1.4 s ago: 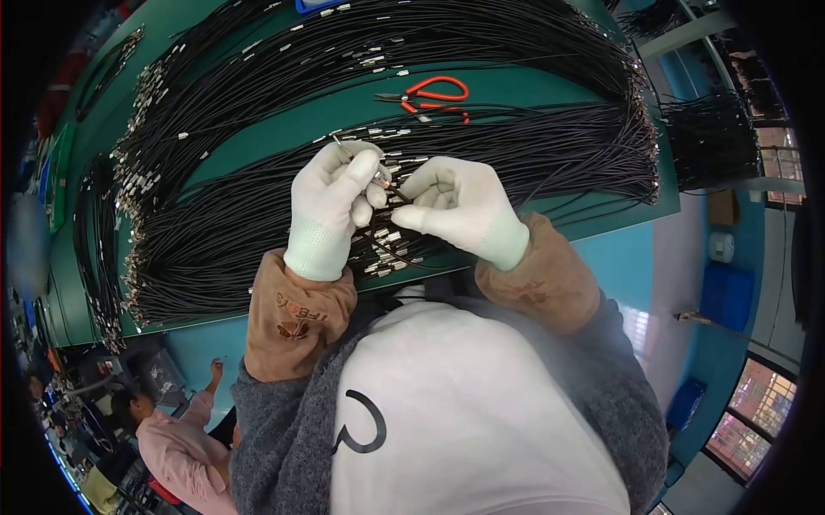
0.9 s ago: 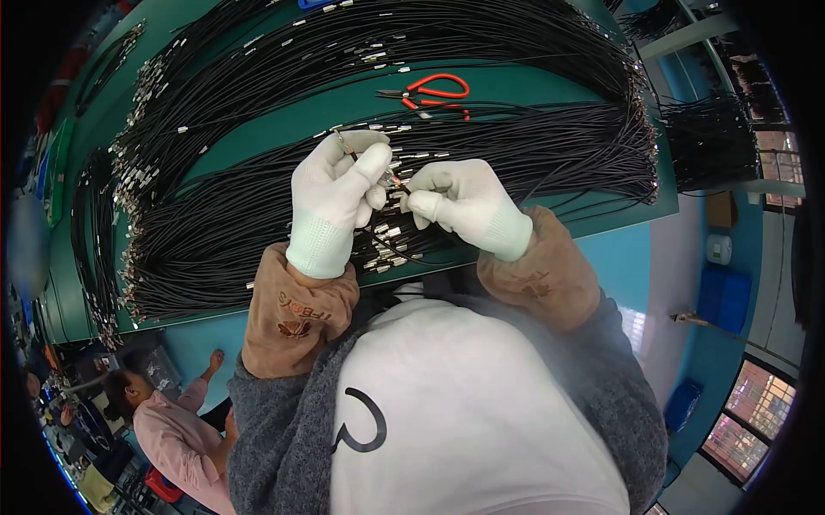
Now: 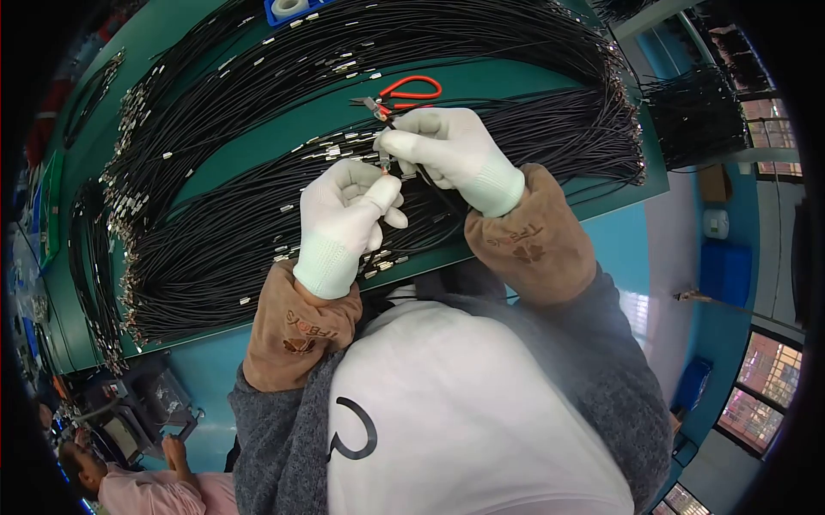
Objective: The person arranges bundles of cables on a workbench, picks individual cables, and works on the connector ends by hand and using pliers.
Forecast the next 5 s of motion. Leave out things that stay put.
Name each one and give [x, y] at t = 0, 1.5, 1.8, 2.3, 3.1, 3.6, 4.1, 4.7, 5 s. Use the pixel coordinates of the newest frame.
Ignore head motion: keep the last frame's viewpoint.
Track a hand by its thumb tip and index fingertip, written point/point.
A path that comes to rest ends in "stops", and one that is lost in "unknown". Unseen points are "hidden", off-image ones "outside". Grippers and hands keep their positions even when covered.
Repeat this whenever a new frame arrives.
black cable with metal connectors: [445, 234] outside [320, 7] hidden hidden hidden hidden hidden hidden
black cable with metal connectors: hidden hidden hidden hidden hidden hidden [457, 151] [457, 121] [430, 91]
left hand: [390, 181]/[389, 180] [64, 225]/[63, 220] [102, 220]/[98, 222] [249, 220]/[250, 202] [362, 217]/[354, 215] [375, 180]/[370, 174] [417, 159]/[414, 138] [352, 204]/[364, 184] [299, 237]/[297, 215]
right hand: [397, 134]/[392, 147] [678, 54]/[668, 48] [618, 25]/[608, 20] [645, 79]/[640, 66] [541, 150]/[544, 144] [502, 164]/[510, 161] [503, 160]/[509, 156] [632, 78]/[588, 33] [615, 26]/[585, 4]

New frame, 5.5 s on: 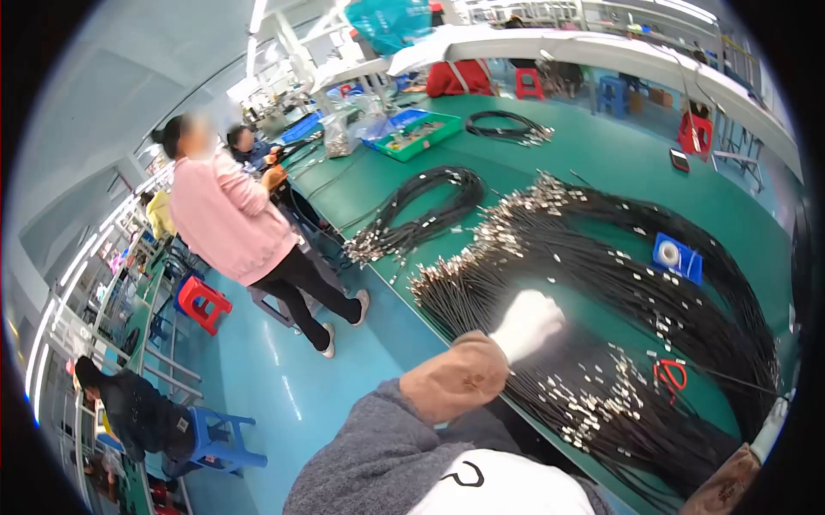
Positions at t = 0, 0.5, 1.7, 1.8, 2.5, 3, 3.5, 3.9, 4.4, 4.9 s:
black cable with metal connectors: [690, 366] [686, 418] [616, 438] [611, 433] [602, 427] [594, 429] [596, 432] [615, 442] [622, 441] [695, 297]
left hand: [561, 330]/[564, 322] [553, 313]/[555, 312] [641, 390]/[641, 387] [644, 390]/[646, 386] [639, 379]/[643, 381] [637, 380]/[633, 389] [639, 381]/[634, 394] [637, 396]/[631, 404] [623, 389]/[621, 393] [455, 172]/[465, 172]

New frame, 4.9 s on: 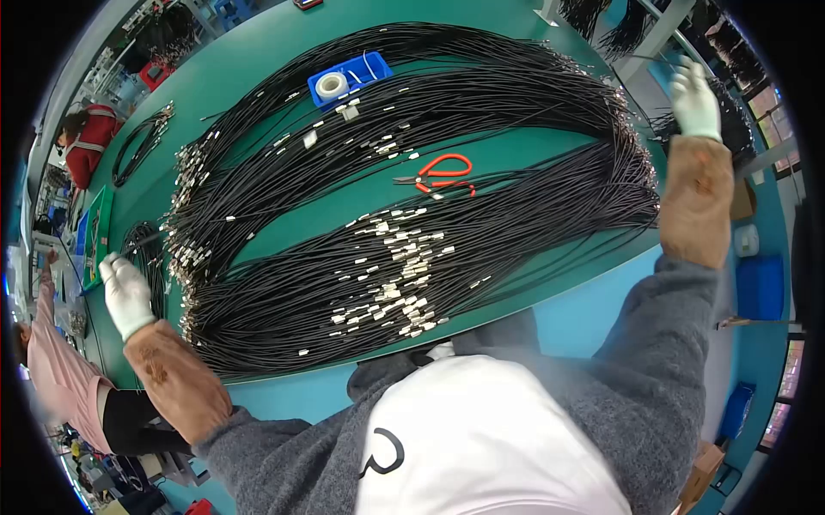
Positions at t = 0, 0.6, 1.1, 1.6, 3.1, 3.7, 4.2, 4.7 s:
black cable with metal connectors: hidden hidden hidden [296, 185] [533, 192] [509, 346] [413, 320] [411, 316]
left hand: [108, 269]/[112, 260] [232, 217]/[233, 206] [288, 194]/[294, 183] [188, 280]/[192, 265] [295, 235]/[294, 229] [268, 301]/[273, 297] [409, 252]/[408, 241] [407, 251]/[411, 246]
right hand: [693, 67]/[679, 55] [588, 120]/[575, 120] [495, 221]/[489, 215] [506, 102]/[435, 116] [716, 219]/[711, 211] [670, 206]/[657, 191] [429, 282]/[431, 288] [425, 277]/[427, 277]

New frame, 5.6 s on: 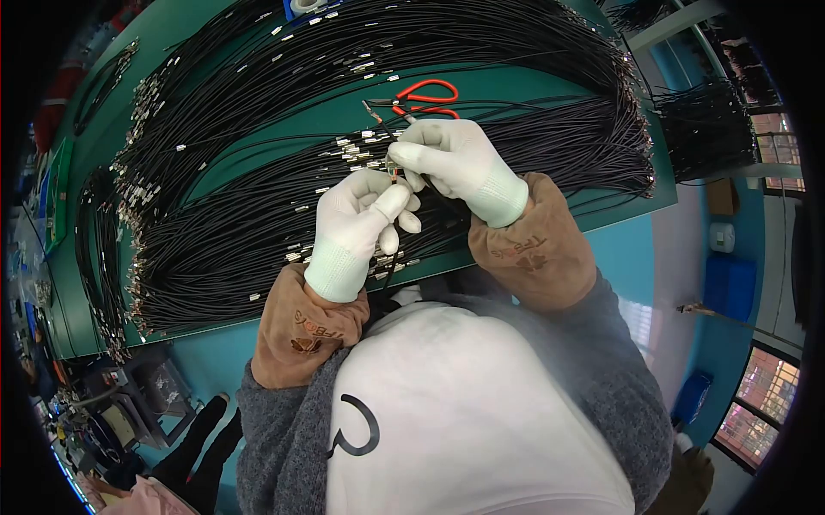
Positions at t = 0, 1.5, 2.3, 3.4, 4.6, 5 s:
red-handled pliers: [418, 100] [418, 100] [416, 107] [426, 144] [426, 107] [426, 107]
black cable with metal connectors: [391, 270] [401, 283] [365, 264] [365, 280] outside [353, 65]
left hand: [398, 187]/[400, 188] [395, 193]/[399, 193] [352, 177]/[365, 175] [347, 170]/[373, 167] [65, 202]/[69, 191] [104, 180]/[108, 176]
right hand: [399, 155]/[398, 164] [413, 179]/[409, 178] [440, 110]/[431, 96] [428, 165]/[428, 131] [689, 29]/[674, 14] [639, 38]/[630, 31]

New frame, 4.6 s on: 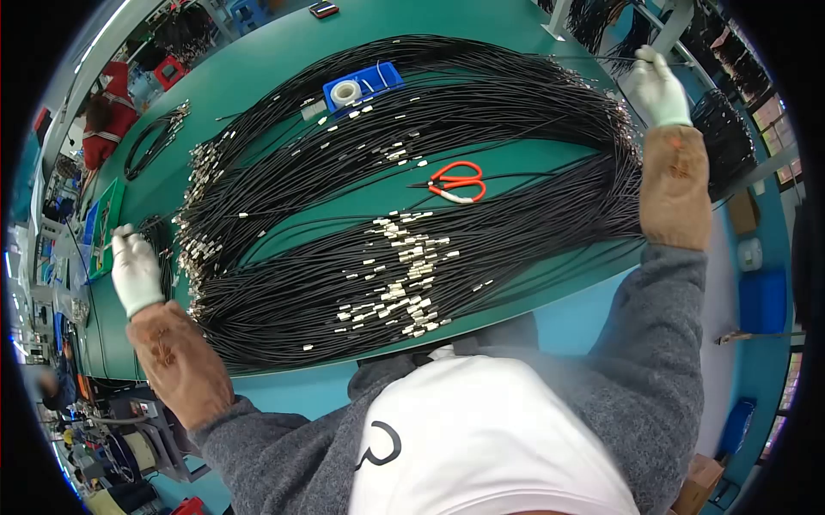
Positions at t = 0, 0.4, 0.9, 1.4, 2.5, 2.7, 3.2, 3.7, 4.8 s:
red-handled pliers: [450, 184] [450, 184] [450, 184] [437, 183] [439, 171] stops
black cable with metal connectors: [342, 99] [388, 156] hidden hidden hidden hidden hidden hidden hidden
black cable with metal connectors: hidden hidden hidden hidden [334, 157] [366, 177] [485, 170] [500, 183] [485, 349]
left hand: [129, 236]/[134, 228] [169, 227]/[172, 225] [348, 234]/[346, 229] [341, 231]/[336, 235] [251, 235]/[259, 235] [264, 262]/[257, 266] [240, 271]/[235, 288] [280, 258]/[284, 255] [357, 243]/[366, 230]
right hand: [658, 57]/[643, 49] [623, 83]/[615, 78] [507, 187]/[507, 181] [454, 182]/[448, 172] [606, 87]/[605, 76] [628, 111]/[625, 100] [690, 141]/[684, 134] [709, 168]/[718, 159] [542, 220]/[536, 226]

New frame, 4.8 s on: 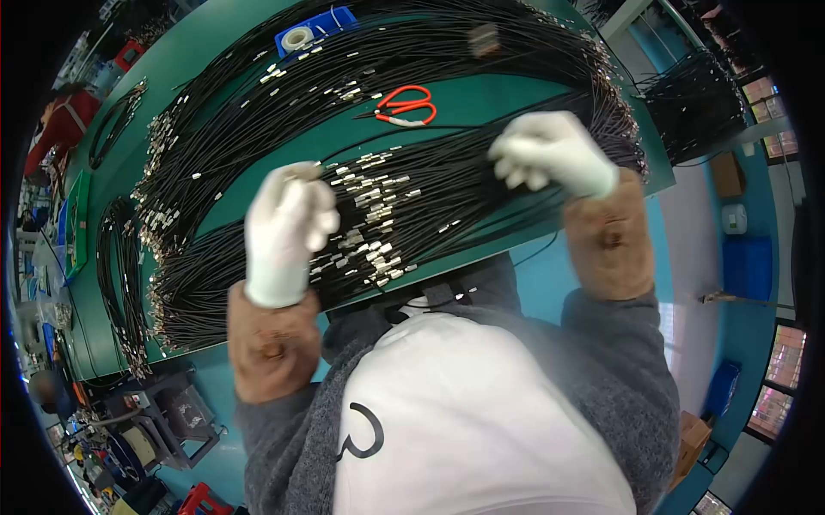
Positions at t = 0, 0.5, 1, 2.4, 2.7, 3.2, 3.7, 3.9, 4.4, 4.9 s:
red-handled pliers: [400, 108] [400, 108] [400, 108] [400, 108] [400, 108] [400, 108] [385, 110] [367, 109] [367, 109] [392, 111]
black cable with metal connectors: [451, 296] [381, 272] [362, 271] [371, 268] [372, 270] [372, 270] [361, 270] stops
left hand: [297, 184]/[310, 170] [345, 184]/[340, 173] [324, 170]/[337, 175] [367, 189]/[367, 185] [370, 195]/[368, 191] [348, 178]/[355, 172] [329, 180]/[340, 174] [330, 179]/[340, 175] [346, 182]/[348, 180] [332, 178]/[342, 177]
right hand: [512, 147]/[506, 156] [394, 235]/[397, 241] [380, 202]/[381, 207] [370, 158]/[372, 172] [370, 168]/[373, 177] [375, 169]/[376, 171] [397, 102]/[395, 92] [369, 121]/[370, 117] [345, 164]/[347, 164] [408, 104]/[401, 93]

